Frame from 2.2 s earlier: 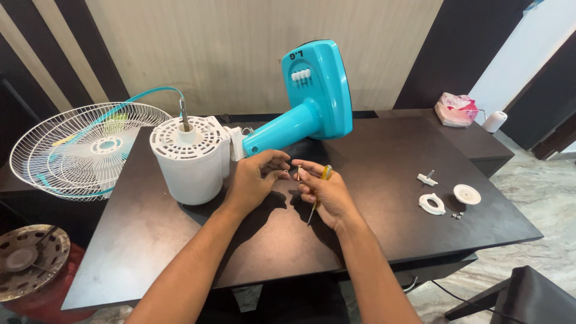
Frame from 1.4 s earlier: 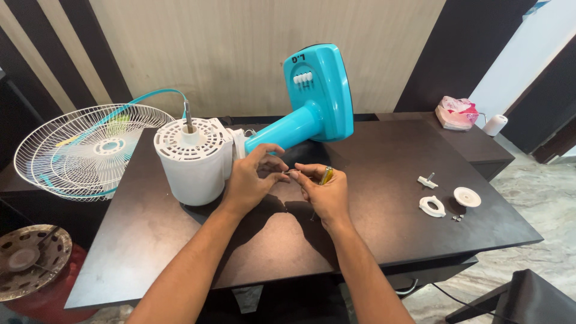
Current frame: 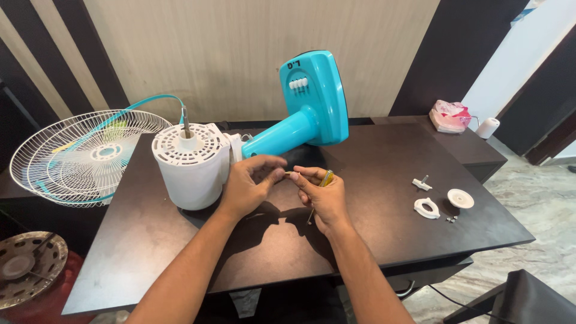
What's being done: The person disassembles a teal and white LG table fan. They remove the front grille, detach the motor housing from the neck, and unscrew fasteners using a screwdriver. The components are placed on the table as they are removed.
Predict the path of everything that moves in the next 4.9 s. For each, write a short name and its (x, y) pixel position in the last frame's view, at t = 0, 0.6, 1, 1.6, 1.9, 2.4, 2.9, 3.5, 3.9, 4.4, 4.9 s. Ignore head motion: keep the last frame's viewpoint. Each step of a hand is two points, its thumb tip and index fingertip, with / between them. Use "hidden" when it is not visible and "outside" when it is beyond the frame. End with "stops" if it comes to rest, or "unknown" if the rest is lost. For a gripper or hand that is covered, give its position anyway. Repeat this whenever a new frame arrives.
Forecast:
yellow-handled screwdriver: (323, 185) (324, 185) (323, 183) (324, 184) (324, 184) (310, 186) (418, 154) (447, 172) (459, 167) (438, 154) (316, 148)
long metal bolt: (290, 173) (290, 173) (290, 172) (291, 172) (289, 171) (286, 180) (337, 183) (399, 186) (440, 189) stops
left hand: (284, 171)/(286, 162) (283, 170)/(286, 171) (287, 176)/(286, 170) (286, 176)/(284, 164) (285, 173)/(288, 164) (285, 174)/(287, 163) (288, 176)/(287, 172) (291, 180)/(288, 180) (291, 181)/(288, 182) (291, 180)/(288, 179) (286, 173)/(277, 173)
right hand: (294, 175)/(295, 169) (296, 174)/(296, 170) (293, 174)/(295, 171) (294, 175)/(294, 174) (295, 174)/(293, 175) (285, 185)/(285, 183) (399, 148)/(401, 137) (434, 178)/(440, 171) (437, 172)/(451, 155) (416, 146)/(421, 149) (326, 123)/(304, 127)

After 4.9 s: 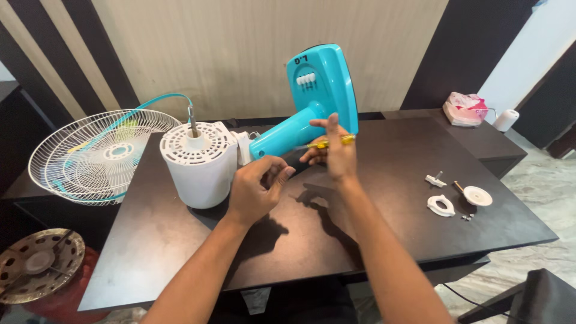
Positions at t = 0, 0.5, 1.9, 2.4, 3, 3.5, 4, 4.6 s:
yellow-handled screwdriver: (324, 144) (284, 148) (266, 154) (265, 157) (357, 99) (355, 94) (363, 167) hidden
white fan motor housing: (201, 166) (201, 166) (187, 179) (192, 176) (179, 172) (186, 155) (211, 135) (222, 135)
teal fan base with neck: (317, 105) (313, 107) (303, 120) (300, 122) (293, 118) (304, 122) (318, 173) (313, 174)
left hand: (293, 170)/(284, 170) (217, 185)/(135, 136) (194, 174)/(182, 173) (207, 199)/(166, 162) (195, 202)/(143, 167) (177, 180)/(153, 138) (187, 138)/(187, 118) (197, 135)/(183, 123)
right hand: (334, 118)/(312, 122) (270, 173)/(270, 129) (285, 172)/(262, 165) (283, 174)/(262, 168) (332, 113)/(330, 99) (328, 130)/(344, 103) (317, 186)/(341, 143) (428, 234)/(440, 225)

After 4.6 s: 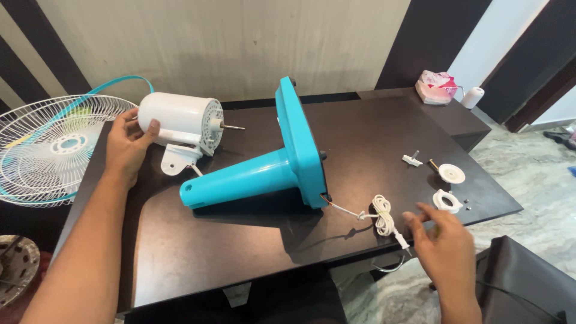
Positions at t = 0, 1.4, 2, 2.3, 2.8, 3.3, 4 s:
yellow-handled screwdriver: hidden hidden hidden (275, 116) (266, 116) (257, 115) (278, 148)
white fan motor housing: (182, 122) (197, 111) (189, 101) stops
teal fan base with neck: (288, 160) (267, 165) (245, 176) (223, 169) (193, 168) (195, 172) (203, 184)
left hand: (157, 123)/(140, 110) (216, 141)/(156, 96) (173, 205)/(177, 172) (141, 185)/(156, 160) (116, 160)/(138, 147) (138, 157)/(143, 143) (163, 170)/(163, 160)
right hand: (405, 215)/(416, 205) (286, 107)/(277, 122) (300, 110)/(281, 128) (268, 116)/(261, 127) (243, 133)/(235, 128) (242, 119)/(241, 125) (260, 119)/(260, 121)

